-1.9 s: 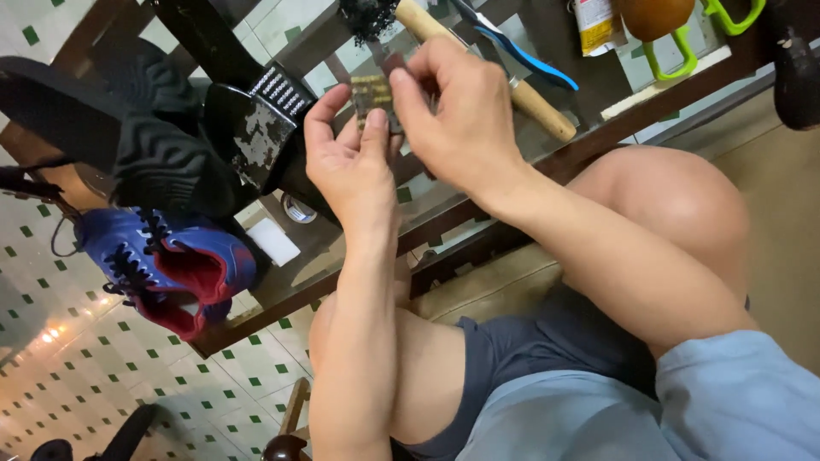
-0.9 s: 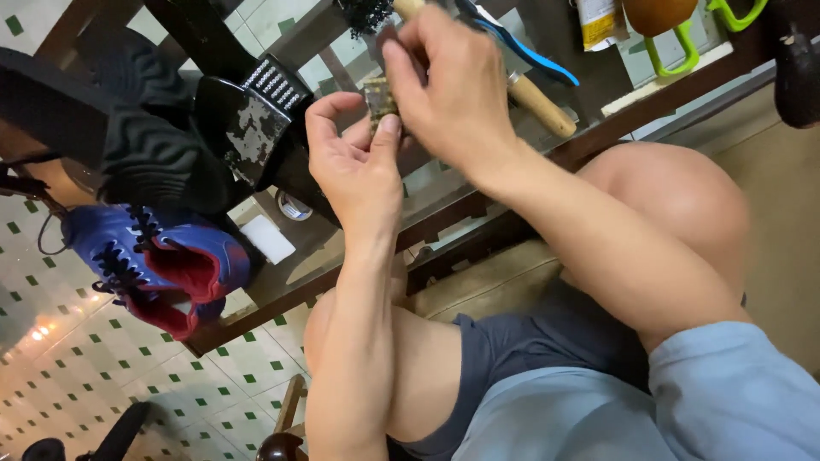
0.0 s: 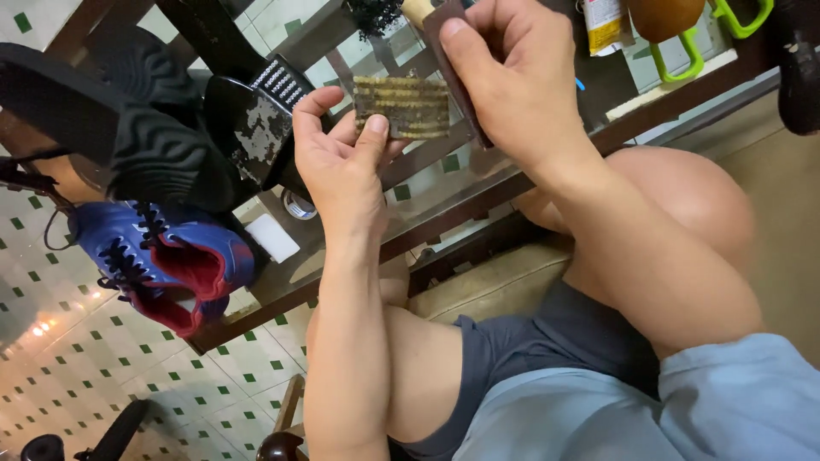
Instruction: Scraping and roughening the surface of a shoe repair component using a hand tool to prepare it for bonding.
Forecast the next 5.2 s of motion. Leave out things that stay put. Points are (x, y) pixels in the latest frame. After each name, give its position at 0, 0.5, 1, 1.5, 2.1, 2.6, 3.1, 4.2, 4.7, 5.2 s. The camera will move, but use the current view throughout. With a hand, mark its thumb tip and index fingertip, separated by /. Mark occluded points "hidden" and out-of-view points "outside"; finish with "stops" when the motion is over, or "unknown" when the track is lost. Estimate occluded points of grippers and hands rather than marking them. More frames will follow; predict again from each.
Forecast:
yellow-striped flexible patch: (402, 108) (396, 110) (368, 110) (382, 113) (387, 116) (413, 106) (407, 97) (426, 118) (395, 119) (398, 123)
folded brown sandpaper: (455, 70) (445, 103) (428, 103) (416, 123) (410, 81) (445, 81) (433, 87) (457, 54) (435, 86) (430, 108)
left hand: (376, 125)/(336, 95) (373, 119)/(369, 94) (348, 114)/(339, 95) (369, 130)/(336, 80) (394, 131)/(362, 86) (409, 125)/(380, 75) (410, 126)/(383, 81) (404, 130)/(369, 81) (372, 120)/(370, 87) (393, 128)/(365, 89)
right hand: (451, 33)/(445, 47) (434, 66)/(424, 83) (427, 86)/(423, 97) (403, 117)/(407, 109) (396, 86)/(409, 87) (427, 78)/(441, 86) (419, 87)/(433, 91) (440, 57)/(448, 56) (426, 96)/(430, 98) (414, 106)/(426, 105)

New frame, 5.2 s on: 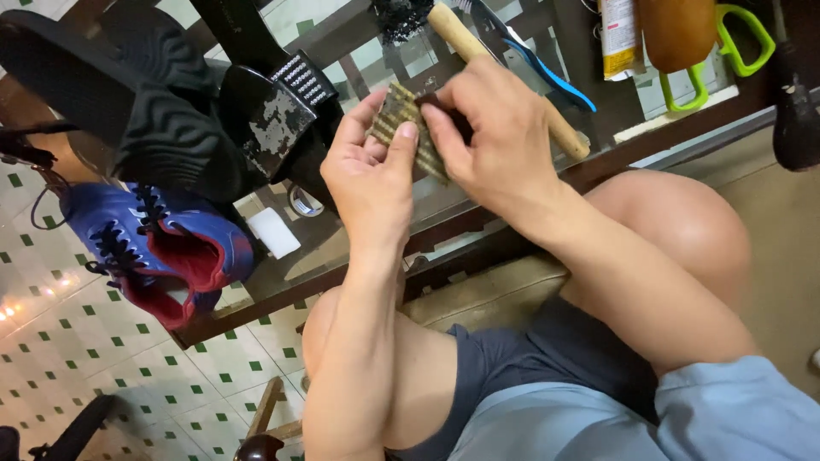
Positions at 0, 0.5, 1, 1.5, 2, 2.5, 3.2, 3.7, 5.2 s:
yellow-striped flexible patch: (413, 128) (410, 129) (423, 137) (426, 137) (426, 132) (418, 120) (434, 131) (428, 126) (440, 150)
folded brown sandpaper: (448, 115) (433, 99) (459, 89) (474, 102) (469, 102) (454, 102) (470, 73) (468, 99) (447, 81)
left hand: (408, 132)/(383, 91) (413, 138)/(380, 97) (412, 137)/(375, 97) (409, 136)/(375, 98) (419, 135)/(384, 97) (425, 137)/(387, 99) (425, 138)/(387, 99) (427, 134)/(410, 99) (433, 141)/(447, 123)
right hand: (433, 112)/(445, 112) (422, 99)/(431, 95) (441, 93)/(453, 91) (453, 101)/(464, 101) (450, 100)/(466, 104) (447, 102)/(460, 111) (456, 77)/(463, 87) (454, 99)/(470, 107) (434, 85)/(449, 86)

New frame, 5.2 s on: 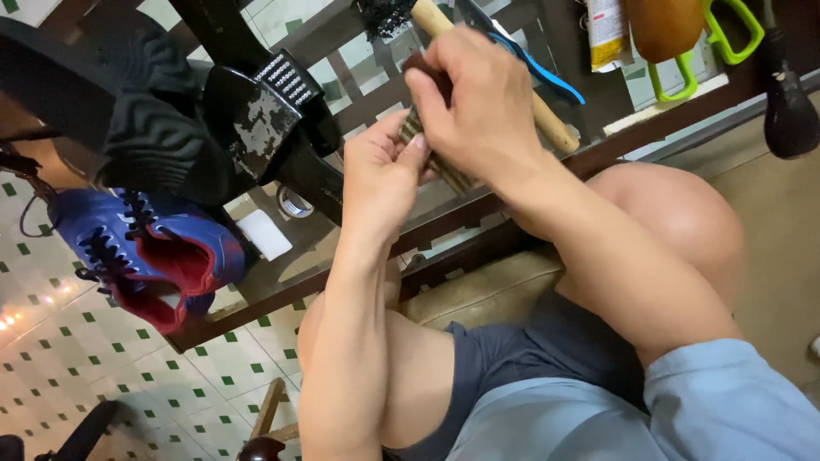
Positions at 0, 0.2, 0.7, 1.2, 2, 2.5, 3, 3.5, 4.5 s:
yellow-striped flexible patch: (429, 147) (422, 136) (407, 123) (405, 119) (421, 143) (410, 132) (406, 126) (392, 109) (427, 101)
folded brown sandpaper: (432, 77) (445, 79) (433, 95) (429, 93) (434, 96) (462, 80) (460, 98) (434, 103) (465, 68)
left hand: (422, 138)/(435, 120) (412, 132)/(420, 108) (410, 127)/(420, 107) (414, 133)/(428, 117) (409, 135)/(425, 116) (388, 126)/(398, 105) (383, 125)/(388, 99) (375, 113)/(391, 102) (398, 141)/(404, 116)
right hand: (419, 81)/(434, 82) (426, 79)/(443, 80) (424, 95)/(435, 97) (419, 96)/(435, 98) (426, 95)/(440, 98) (450, 75)/(456, 83) (439, 100)/(448, 102) (420, 105)/(433, 109) (456, 72)/(457, 75)

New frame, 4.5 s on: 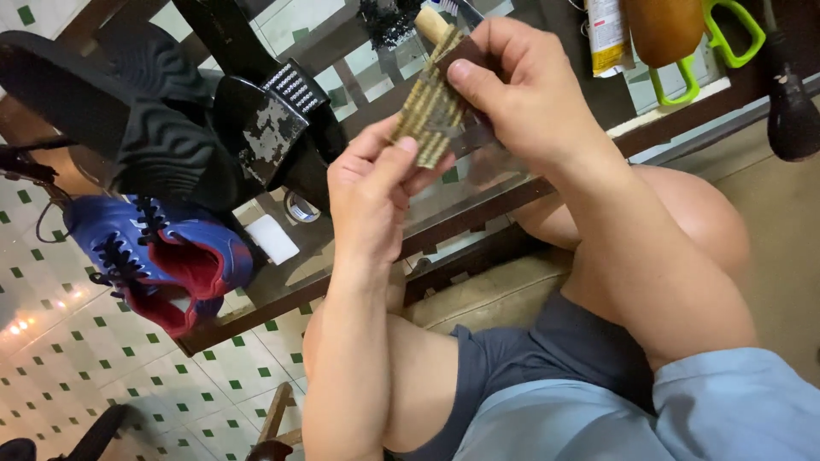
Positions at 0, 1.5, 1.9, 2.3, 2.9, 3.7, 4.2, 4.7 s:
yellow-striped flexible patch: (432, 102) (422, 123) (426, 122) (423, 122) (411, 96) (408, 99) (416, 111) (425, 123)
folded brown sandpaper: (469, 70) (438, 77) (443, 65) (442, 71) (444, 96) (444, 86) (436, 97) (485, 101)
left hand: (402, 142)/(408, 118) (422, 139)/(421, 105) (423, 142)/(423, 103) (422, 143)/(419, 104) (413, 131)/(408, 94) (411, 133)/(409, 95) (414, 135)/(415, 96) (389, 150)/(399, 114)
right hand: (460, 74)/(461, 78) (425, 85)/(439, 96) (429, 74)/(440, 84) (425, 76)/(437, 88) (429, 96)/(442, 108) (429, 87)/(439, 100) (423, 96)/(434, 110) (466, 55)/(458, 64)

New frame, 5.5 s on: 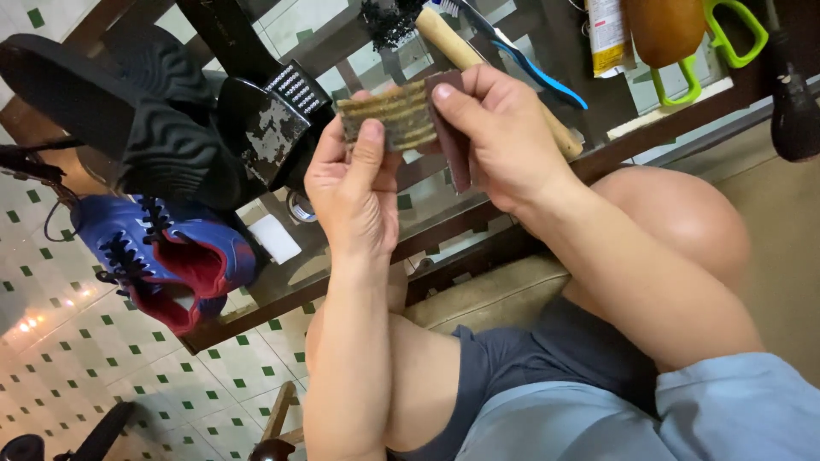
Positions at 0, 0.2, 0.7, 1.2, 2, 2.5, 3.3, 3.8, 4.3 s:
yellow-striped flexible patch: (397, 118) (397, 126) (398, 128) (400, 124) (398, 123) (396, 126) (378, 129) (376, 132) (376, 136)
folded brown sandpaper: (451, 131) (467, 97) (441, 100) (438, 113) hidden hidden (451, 118) (472, 128) (403, 113)
left hand: (368, 132)/(362, 99) (360, 137)/(357, 105) (388, 139)/(392, 111) (395, 135)/(400, 107) (384, 135)/(391, 111) (371, 138)/(378, 110) (343, 138)/(347, 111) (337, 142)/(347, 115) (364, 145)/(366, 117)
right hand: (446, 90)/(437, 93) (445, 97)/(448, 100) (422, 99)/(437, 104) (423, 106)/(437, 111) (415, 101)/(409, 103) (437, 95)/(425, 92) (453, 106)/(444, 106) (448, 113)/(429, 92) (405, 137)/(390, 115)

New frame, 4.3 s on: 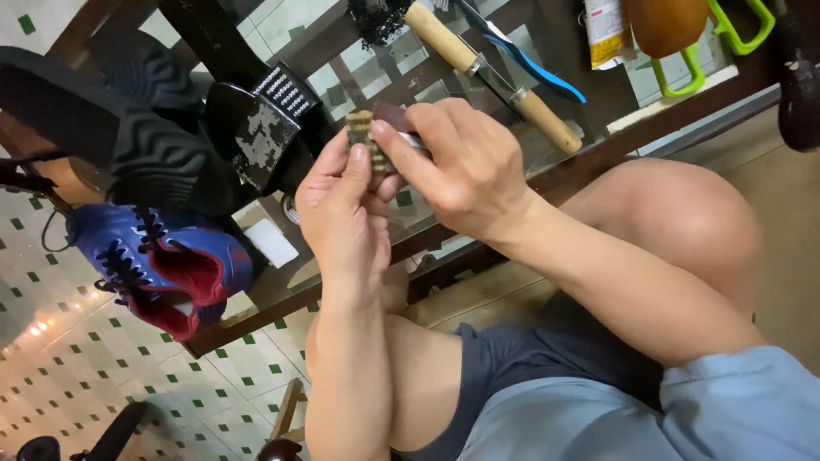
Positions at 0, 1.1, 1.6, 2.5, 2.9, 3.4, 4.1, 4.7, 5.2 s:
yellow-striped flexible patch: (369, 141) (355, 133) (372, 142) (399, 142) (407, 136) (420, 130) (457, 109) (447, 133) (403, 107)
folded brown sandpaper: (395, 118) (446, 93) (423, 104) (432, 93) (443, 78) (456, 71) (474, 59) (471, 58) (467, 61)
left hand: (357, 150)/(358, 121) (302, 152)/(315, 129) (322, 150)/(334, 137) (342, 129)/(358, 137) (351, 138)/(361, 144) (372, 135)/(371, 136) (303, 95)/(342, 135) (415, 143)/(418, 121) (388, 133)/(391, 97)
right hand: (398, 142)/(382, 120) (449, 126)/(431, 75) (424, 126)/(407, 125) (435, 113)/(420, 116) (448, 98)/(431, 101) (456, 86)/(440, 94) (478, 80)/(458, 84) (477, 80)/(455, 77) (472, 83)/(460, 62)

